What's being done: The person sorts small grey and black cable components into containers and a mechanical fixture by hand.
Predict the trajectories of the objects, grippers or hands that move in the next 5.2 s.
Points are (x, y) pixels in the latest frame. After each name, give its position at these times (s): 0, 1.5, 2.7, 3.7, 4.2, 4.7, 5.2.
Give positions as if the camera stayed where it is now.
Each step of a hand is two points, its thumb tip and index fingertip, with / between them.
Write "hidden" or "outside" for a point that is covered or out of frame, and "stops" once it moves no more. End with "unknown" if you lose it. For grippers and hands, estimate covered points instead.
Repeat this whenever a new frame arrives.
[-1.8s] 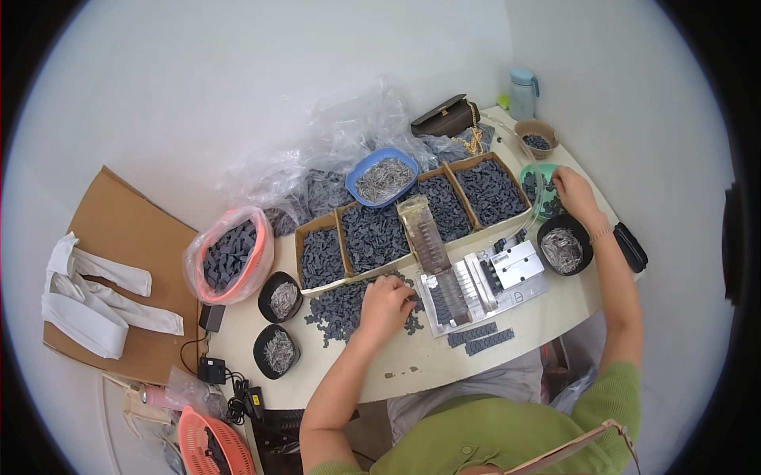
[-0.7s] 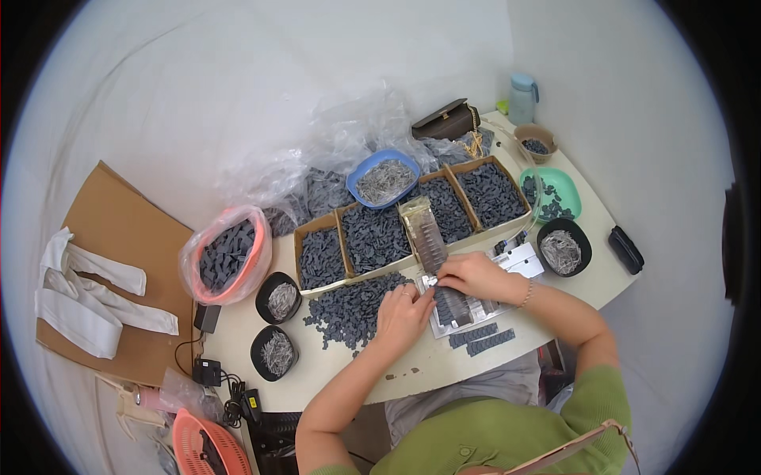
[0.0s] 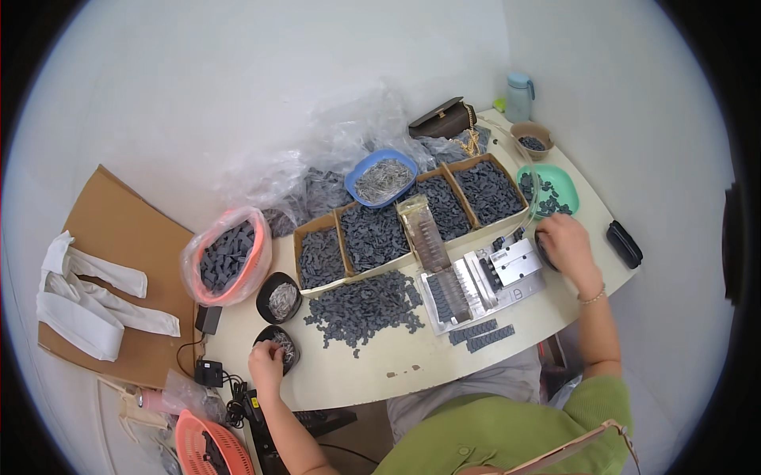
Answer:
left hand: (281, 351)/(277, 350) (430, 314)/(410, 277) (373, 299)/(373, 295) (450, 317)/(434, 281) (458, 320)/(444, 283) (454, 329)/(450, 297) (455, 320)/(443, 283)
right hand: (541, 241)/(539, 233) (474, 312)/(467, 303) (396, 188)/(397, 182) (455, 290)/(447, 280) (464, 289)/(452, 276) (463, 291)/(450, 275) (460, 295)/(449, 273)

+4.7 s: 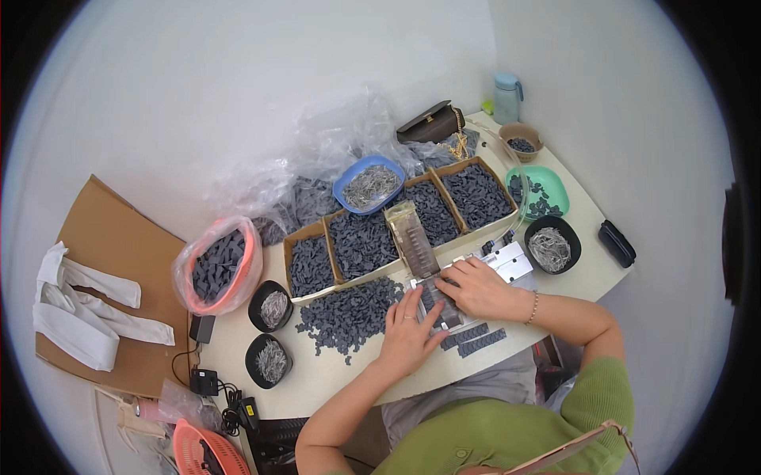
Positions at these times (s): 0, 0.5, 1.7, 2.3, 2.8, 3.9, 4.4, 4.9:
hinged metal fixture lid: (411, 240) (411, 240) (412, 241) (436, 297) (436, 296) (412, 239) stops
assembled grey link strip: (429, 302) (429, 302) (429, 302) hidden hidden (373, 270) hidden hidden
left hand: (445, 334)/(440, 302) (445, 325)/(433, 289) (446, 336)/(428, 297) (404, 330)/(391, 304) (410, 336)/(406, 314) (353, 267)/(349, 267) (307, 278)/(310, 270) (401, 309)/(407, 299)
right hand: (453, 296)/(438, 280) (450, 300)/(437, 278) (401, 192)/(401, 182) (460, 344)/(445, 338) (457, 332)/(445, 324) (491, 201)/(490, 193) (480, 208)/(475, 205) (452, 288)/(446, 283)

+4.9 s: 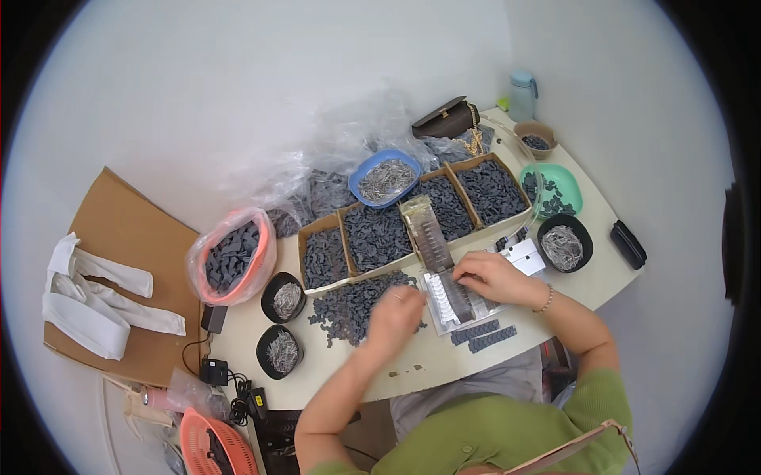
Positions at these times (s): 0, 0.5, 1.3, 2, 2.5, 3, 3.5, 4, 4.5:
left hand: (414, 303)/(420, 292) (446, 339)/(455, 322) (377, 249)/(384, 245) (446, 326)/(446, 311) (392, 308)/(392, 301) (398, 310)/(397, 309) (441, 314)/(443, 302) (402, 308)/(401, 300) (404, 310)/(403, 304)
right hand: (464, 283)/(459, 278) (458, 311)/(451, 305) (464, 233)/(456, 227) (460, 296)/(454, 294) (457, 323)/(446, 316) (418, 299)/(414, 289) (449, 293)/(443, 287) (449, 302)/(443, 297) (428, 280)/(423, 277)

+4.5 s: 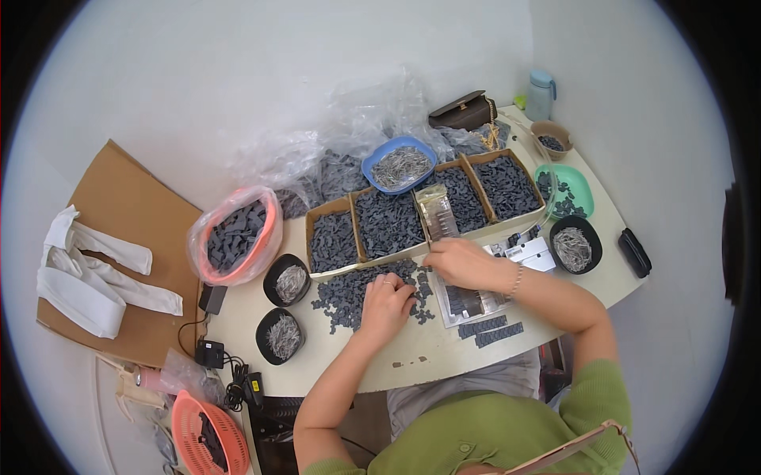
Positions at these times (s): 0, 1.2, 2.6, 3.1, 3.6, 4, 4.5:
left hand: (411, 300)/(411, 294) (413, 315)/(413, 311) (416, 299)/(412, 278) (281, 335)/(278, 332) (278, 334)/(275, 332) (317, 316)/(315, 312) (458, 319)/(469, 305)
right hand: (438, 271)/(433, 267) (455, 276)/(451, 269) (561, 186)/(561, 181) (450, 275)/(456, 266) (478, 271)/(468, 262) (571, 251)/(571, 246) (574, 242)/(576, 238)

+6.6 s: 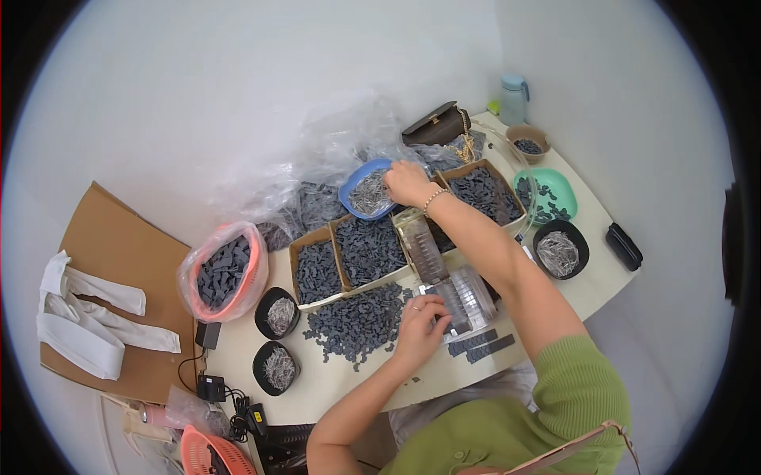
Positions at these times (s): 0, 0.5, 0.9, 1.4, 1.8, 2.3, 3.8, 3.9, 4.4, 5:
left hand: (442, 317)/(438, 314) (451, 331)/(450, 313) (446, 323)/(431, 291) (451, 326)/(434, 293) (457, 325)/(439, 288) (466, 343)/(446, 303) (464, 348)/(448, 308) (465, 349)/(449, 310) (458, 341)/(439, 303) (412, 322)/(401, 296)
right hand: (394, 188)/(393, 186) (419, 233)/(425, 229) (445, 300)/(444, 290) (463, 308)/(454, 291) (464, 305)/(455, 285) (469, 302)/(448, 286) (453, 299)/(453, 291) (450, 292)/(452, 284) (412, 218)/(415, 203) (469, 352)/(457, 343)

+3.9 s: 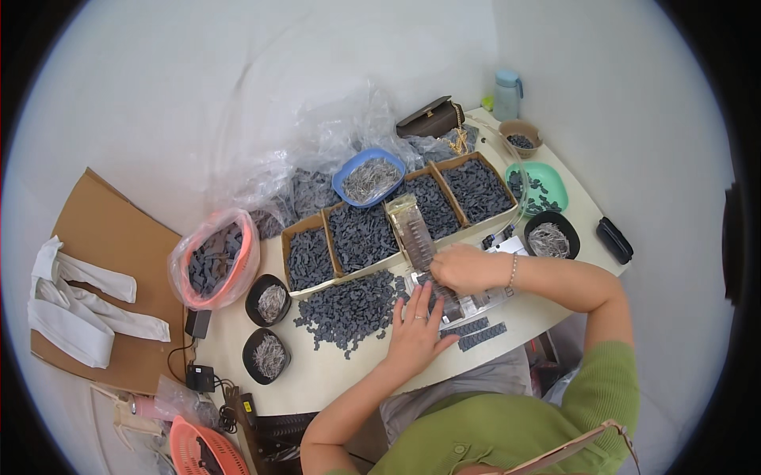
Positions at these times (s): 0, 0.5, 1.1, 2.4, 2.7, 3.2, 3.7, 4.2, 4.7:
assembled grey link strip: (431, 292) (431, 292) hidden (321, 235) hidden hidden hidden hidden hidden
left hand: (455, 338)/(439, 298) (448, 330)/(429, 292) (402, 310)/(391, 284) (299, 238)/(296, 239) (288, 255)/(284, 248) (323, 260)/(326, 253) (435, 319)/(437, 313) (434, 325)/(433, 319) (355, 251)/(355, 248)
right hand: (440, 281)/(442, 273) (403, 206)/(406, 192) (460, 340)/(448, 331) (475, 209)/(475, 206) (480, 198)/(475, 194) (461, 270)/(458, 265) (452, 289)/(446, 282) (446, 308)/(438, 302) (454, 321)/(445, 315)

